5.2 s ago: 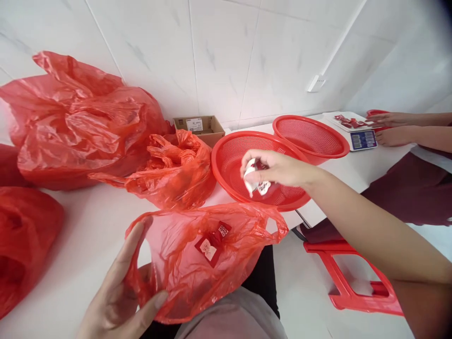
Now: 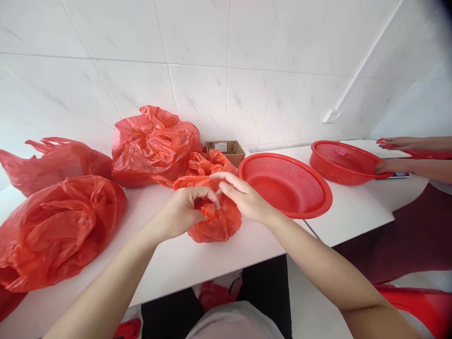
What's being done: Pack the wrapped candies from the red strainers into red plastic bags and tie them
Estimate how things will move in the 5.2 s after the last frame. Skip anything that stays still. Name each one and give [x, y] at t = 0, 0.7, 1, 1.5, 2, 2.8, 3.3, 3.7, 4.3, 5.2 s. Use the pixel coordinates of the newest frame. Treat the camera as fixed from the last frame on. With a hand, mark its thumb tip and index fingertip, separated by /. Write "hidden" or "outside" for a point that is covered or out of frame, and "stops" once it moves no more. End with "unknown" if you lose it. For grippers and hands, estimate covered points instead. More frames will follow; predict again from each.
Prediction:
red plastic bag: [215, 218] [224, 229] [230, 215] [230, 240] [218, 244] [219, 235] [220, 236] [220, 246] [218, 249] [206, 250]
left hand: [204, 212]/[217, 211] [207, 229]/[215, 227] [212, 245]/[222, 259] [228, 218]/[231, 228] [211, 211]/[213, 213] [219, 227]/[217, 225] [207, 223]/[202, 228] [220, 233]/[219, 238] [213, 231]/[211, 236] [207, 234]/[210, 223]
right hand: [221, 185]/[210, 178] [229, 171]/[241, 182] [228, 169]/[235, 179] [201, 190]/[211, 190] [219, 205]/[224, 203] [229, 233]/[225, 224] [235, 227]/[235, 235] [206, 250]/[204, 222] [210, 244]/[216, 243] [214, 228]/[210, 227]

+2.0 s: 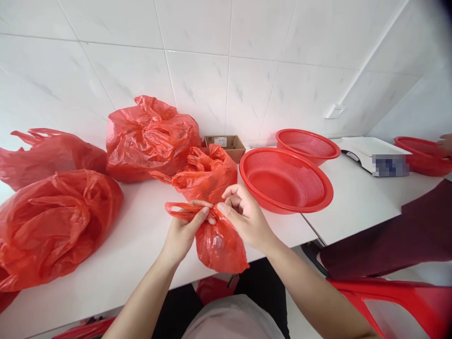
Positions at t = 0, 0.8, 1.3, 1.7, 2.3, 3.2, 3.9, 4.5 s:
red plastic bag: [219, 243] [220, 233] [220, 234] [220, 244] [218, 247] [206, 248] [212, 254] [207, 243]
left hand: [211, 208]/[214, 211] [220, 225]/[217, 223] [206, 221]/[201, 226] [220, 231]/[219, 236] [213, 229]/[210, 234] [207, 231]/[210, 221] [208, 228]/[211, 225] [192, 217]/[196, 218]
right hand: [221, 203]/[225, 201] [230, 231]/[226, 222] [235, 224]/[235, 233] [206, 248]/[204, 219] [209, 240]/[215, 239] [214, 226]/[210, 224] [225, 222]/[216, 221] [222, 233]/[221, 237]

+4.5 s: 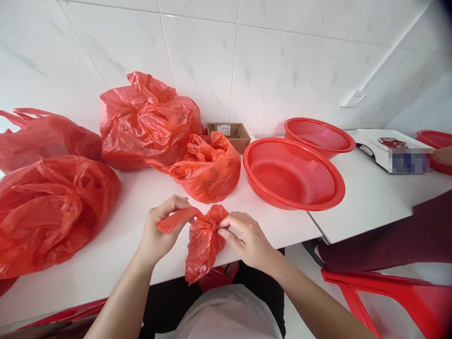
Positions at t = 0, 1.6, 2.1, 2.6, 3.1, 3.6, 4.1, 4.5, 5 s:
red plastic bag: hidden hidden hidden hidden hidden [230, 157] [245, 155] [229, 203] [208, 206]
red bag stuffed with plastic bags: [209, 169] [209, 169] [209, 169] [209, 169] [215, 173] [222, 173] [221, 172] [230, 160] [230, 160]
right hand: [221, 231]/[220, 234] [204, 248]/[201, 248] [204, 250]/[199, 252] [269, 231]/[261, 228] [254, 212]/[243, 207] [239, 143]/[237, 144] [285, 132]/[279, 134] [247, 185]/[248, 179] [278, 191]/[280, 191]

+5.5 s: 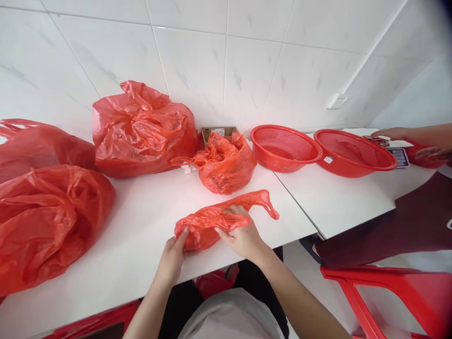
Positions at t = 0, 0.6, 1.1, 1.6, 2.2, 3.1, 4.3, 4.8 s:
red plastic bag: [212, 222] [228, 224] [208, 232] [227, 221] [234, 233] [239, 263] [242, 237] [232, 226]
red plastic strainer: [285, 148] [285, 148] [285, 148] [285, 148] [285, 144] [295, 174] stops
handful of wrapped candies: hidden hidden hidden hidden hidden [267, 188] [273, 163] [233, 213]
left hand: [191, 229]/[193, 239] [207, 233]/[200, 208] [159, 221]/[153, 208] [210, 227]/[208, 229] [194, 241]/[200, 227] [197, 238]/[194, 230] [209, 225]/[204, 209] [207, 226]/[201, 202]
right hand: [220, 226]/[216, 219] [208, 236]/[205, 235] [242, 226]/[244, 226] [242, 236]/[235, 225] [285, 162]/[284, 155] [270, 198]/[265, 177] [266, 169]/[262, 165] [258, 184]/[245, 180]

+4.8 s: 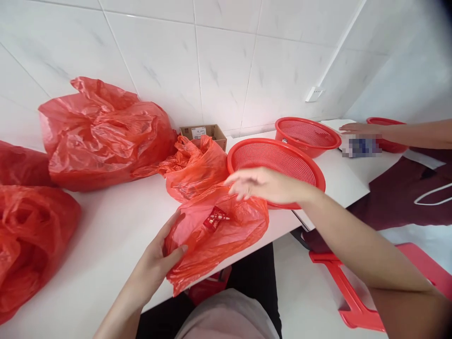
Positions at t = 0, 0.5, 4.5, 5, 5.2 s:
red plastic bag: [215, 234] [218, 232] [189, 258] [147, 286] [154, 284]
handful of wrapped candies: [215, 219] [217, 224] [208, 230] hidden hidden
left hand: [186, 239]/[181, 211] [188, 266]/[180, 228] unknown
right hand: [236, 187]/[224, 183] [264, 192]/[261, 188] [259, 160]/[258, 155] [212, 191]/[201, 186] [123, 227]/[92, 230]

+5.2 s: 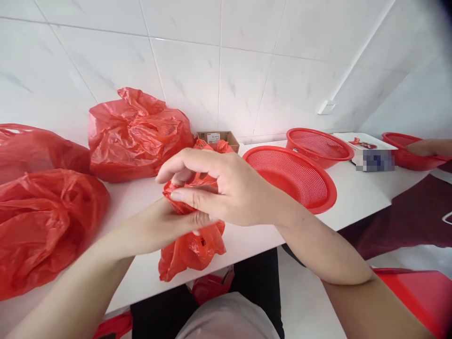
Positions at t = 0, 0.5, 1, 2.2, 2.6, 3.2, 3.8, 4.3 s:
red plastic bag: [192, 243] [182, 236] [197, 226] [205, 228] [195, 227] [210, 223] [207, 217] [205, 225]
left hand: [208, 209]/[218, 192] [195, 196]/[200, 208] [187, 195]/[197, 182] [201, 196]/[208, 195] [198, 196]/[202, 192] [204, 202]/[213, 202] [204, 204]/[207, 199] [203, 209]/[200, 207]
right hand: [181, 194]/[166, 191] [204, 234]/[201, 235] [198, 202]/[189, 200] [211, 185]/[213, 187] [195, 219]/[193, 214] [224, 184]/[212, 194] [215, 214]/[215, 217] [220, 206]/[223, 207]

